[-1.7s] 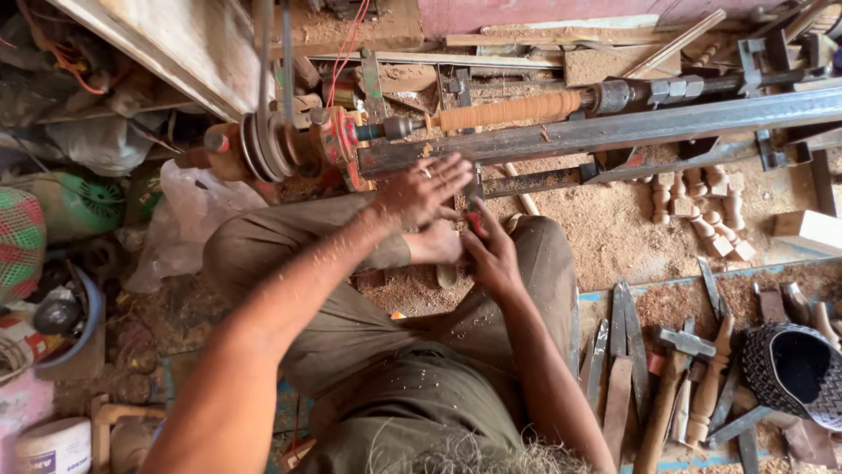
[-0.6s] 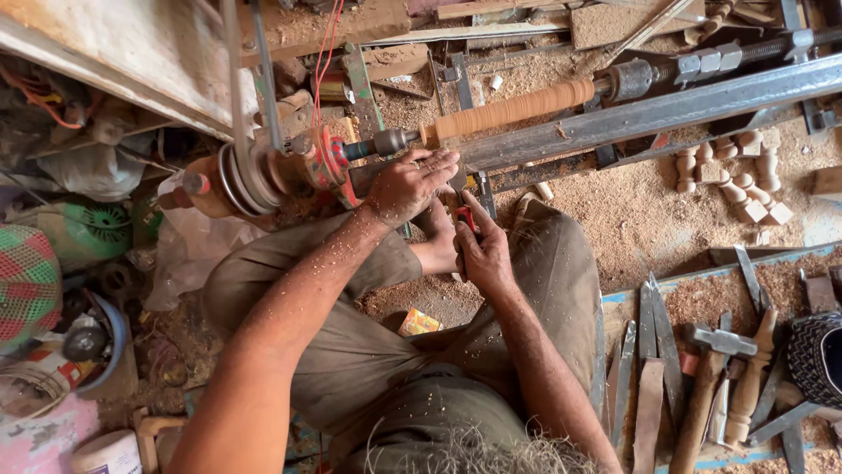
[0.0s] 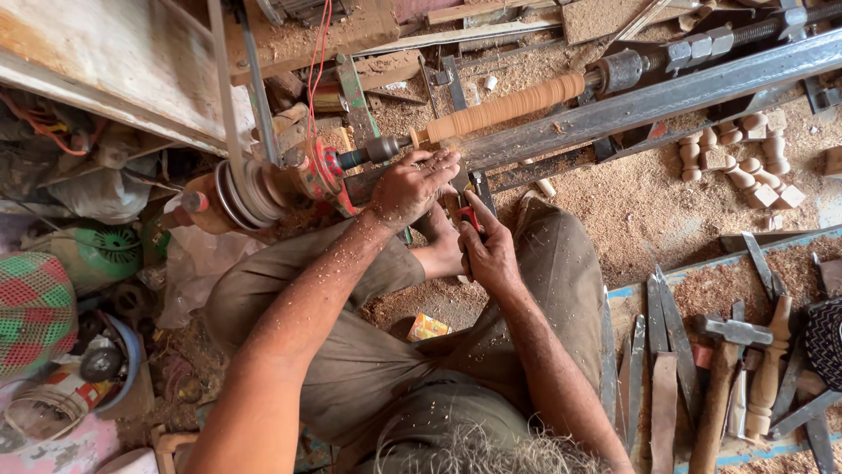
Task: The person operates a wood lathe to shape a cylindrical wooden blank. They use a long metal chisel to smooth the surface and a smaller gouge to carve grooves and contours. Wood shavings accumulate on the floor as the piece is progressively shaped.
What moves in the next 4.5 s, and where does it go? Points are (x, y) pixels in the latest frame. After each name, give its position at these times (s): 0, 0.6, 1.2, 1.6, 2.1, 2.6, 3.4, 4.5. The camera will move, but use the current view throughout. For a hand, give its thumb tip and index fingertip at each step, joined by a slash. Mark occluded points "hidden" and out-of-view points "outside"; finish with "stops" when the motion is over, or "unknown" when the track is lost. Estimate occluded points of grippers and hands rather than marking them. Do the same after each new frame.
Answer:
red-handled chisel: (464, 208) (472, 204) (479, 201) (485, 200) (493, 199) (497, 197) (510, 191) (527, 185)
left hand: (449, 187)/(454, 168) (459, 186)/(462, 165) (456, 176)/(471, 159) (466, 170)/(481, 155) (474, 169)/(486, 154) (480, 164)/(488, 152) (486, 164)/(502, 143) (504, 155)/(523, 135)
right hand: (463, 226)/(468, 194) (471, 221)/(477, 189) (480, 219)/(484, 189) (484, 219)/(490, 189) (491, 218)/(496, 186) (495, 216)/(499, 184) (509, 210)/(510, 182) (527, 207)/(530, 177)

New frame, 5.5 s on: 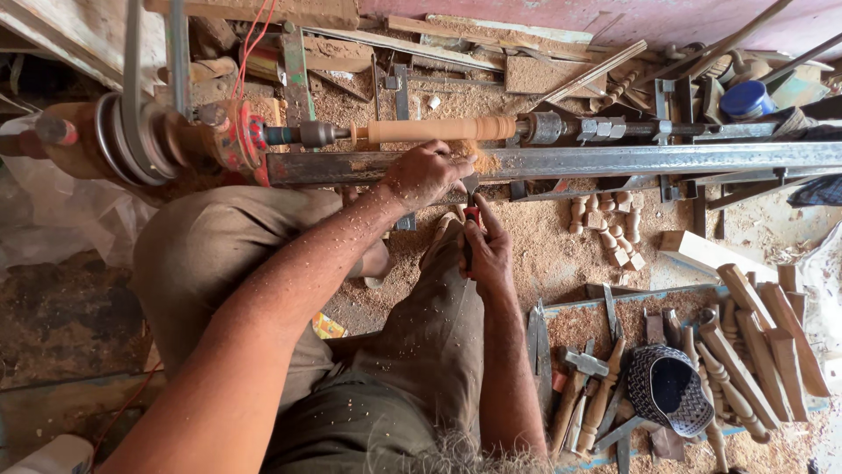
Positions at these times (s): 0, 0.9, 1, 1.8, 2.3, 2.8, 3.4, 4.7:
red-handled chisel: (471, 204) (475, 204) (476, 204) (468, 202) (456, 208) (430, 215) (411, 210) (377, 210)
left hand: (458, 172)/(475, 159) (459, 172)/(479, 162) (463, 170)/(478, 164) (464, 181)/(488, 179) (448, 185)/(467, 185) (418, 185)/(440, 189) (399, 186)/(425, 182) (359, 183)/(393, 183)
right hand: (470, 224)/(479, 197) (474, 224)/(483, 198) (474, 225)/(483, 199) (466, 220)/(474, 192) (451, 226)/(456, 200) (424, 232)/(428, 207) (407, 228)/(415, 199) (373, 226)/(384, 196)

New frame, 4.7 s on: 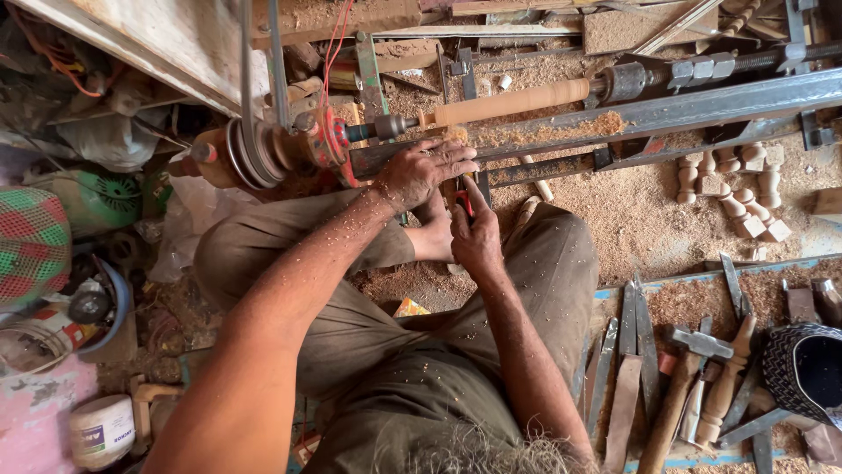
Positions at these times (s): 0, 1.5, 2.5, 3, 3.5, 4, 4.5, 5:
red-handled chisel: (462, 192) (473, 186) (534, 181) (540, 177) (544, 177) (550, 176) (555, 176) (559, 176)
left hand: (443, 168)/(476, 163) (452, 158)/(480, 153) (509, 151)/(541, 147) (513, 154)/(547, 143) (515, 153)/(550, 143) (527, 151)/(558, 142) (528, 151)/(563, 143) (532, 148)/(566, 144)
right hand: (459, 208)/(468, 178) (469, 203)/(477, 175) (530, 201)/(538, 173) (536, 196)/(542, 169) (541, 198)/(546, 170) (548, 198)/(553, 170) (551, 198)/(559, 168) (555, 198)/(563, 168)

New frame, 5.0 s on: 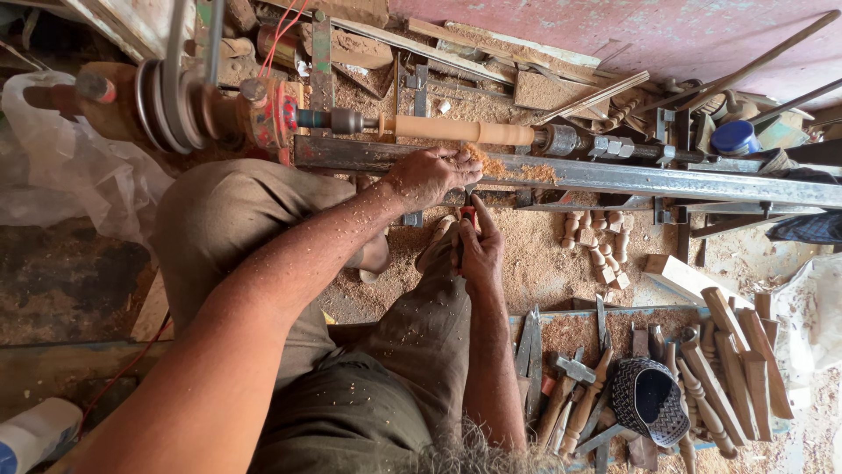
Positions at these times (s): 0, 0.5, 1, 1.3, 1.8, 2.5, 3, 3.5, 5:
red-handled chisel: (468, 203) (475, 206) (460, 205) (462, 205) (466, 206) (471, 205) (489, 208) (471, 206) (420, 202)
left hand: (449, 173)/(478, 175) (456, 173)/(484, 178) (443, 183)/(461, 177) (444, 181)/(464, 178) (441, 181)/(467, 181) (455, 186)/(473, 180) (471, 182)/(491, 183) (452, 184)/(472, 178) (400, 181)/(423, 175)
right hand: (463, 222)/(473, 197) (469, 224)/(479, 199) (453, 224)/(462, 198) (455, 226)/(463, 202) (460, 225)/(465, 202) (465, 225)/(474, 201) (481, 226)/(491, 202) (462, 226)/(472, 200) (414, 225)/(424, 197)

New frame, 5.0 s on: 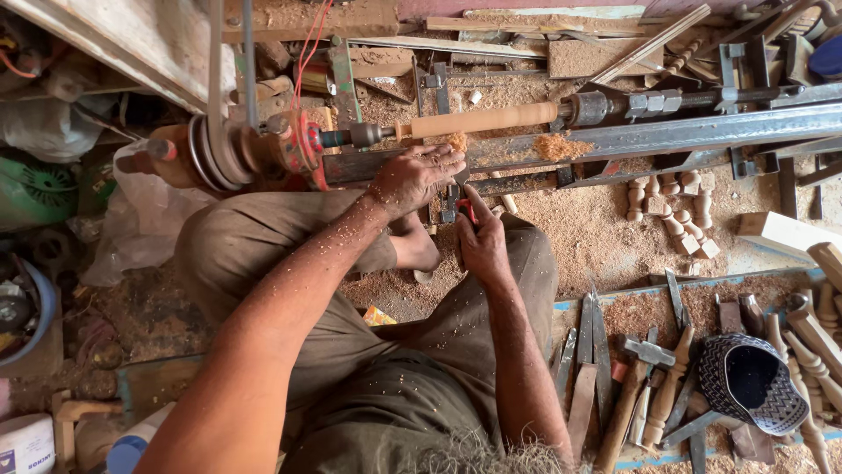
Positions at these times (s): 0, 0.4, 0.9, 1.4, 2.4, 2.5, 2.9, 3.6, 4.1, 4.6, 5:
red-handled chisel: (462, 196) (444, 198) (439, 207) (573, 432) (550, 395) stops
long flat metal chisel: (566, 365) (566, 365) (566, 365) (566, 365) (566, 365) (559, 370) (535, 391) (414, 207) stops
left hand: (441, 178)/(464, 169) (435, 184)/(445, 167) (424, 151)/(422, 151) (463, 163)/(454, 140) (453, 307)/(461, 279) (443, 322)/(440, 299) (452, 306)/(446, 279) (400, 202)/(416, 161) stops
right hand: (461, 219)/(468, 190) (442, 217)/(449, 186) (438, 240)/(451, 209) (538, 440)/(553, 431) (513, 441)/(521, 436) (519, 443)/(542, 422) (535, 405)/(555, 389) (426, 225)/(424, 223) (422, 231)/(439, 196) (429, 232)/(443, 200) (432, 231)/(445, 198)

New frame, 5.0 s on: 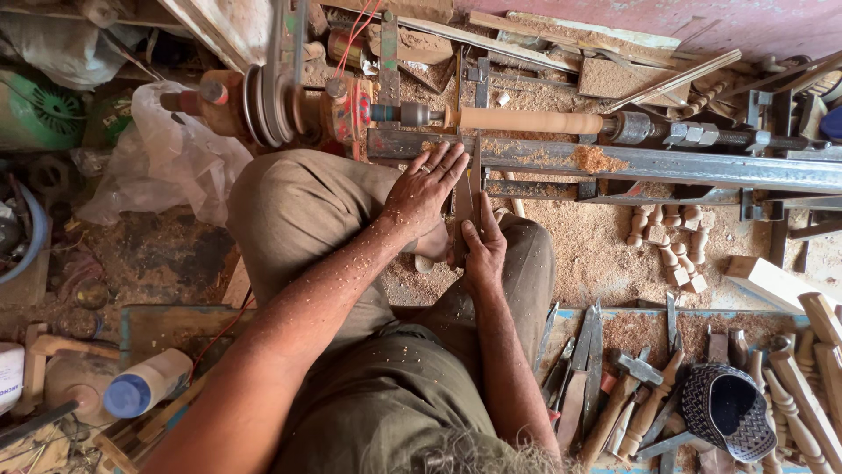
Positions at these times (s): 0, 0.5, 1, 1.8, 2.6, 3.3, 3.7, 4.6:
long flat metal chisel: (464, 195) (474, 198) hidden hidden (551, 376) (551, 376) (551, 376) hidden
metal divider calipers: (683, 454) (683, 454) (683, 454) (683, 454) outside (528, 273) (499, 224) (515, 200)
left hand: (440, 191)/(463, 153) (441, 193)/(467, 158) outside (523, 446)/(526, 437) (492, 279)/(497, 279) (459, 221)/(493, 182) (440, 180)/(476, 154) (438, 181)/(471, 151)
right hand: (466, 225)/(483, 194) (474, 228)/(493, 198) (695, 324)/(691, 323) (522, 396)/(525, 394) outside (505, 275)/(552, 249) (482, 231)/(521, 202) (497, 218)/(532, 188)

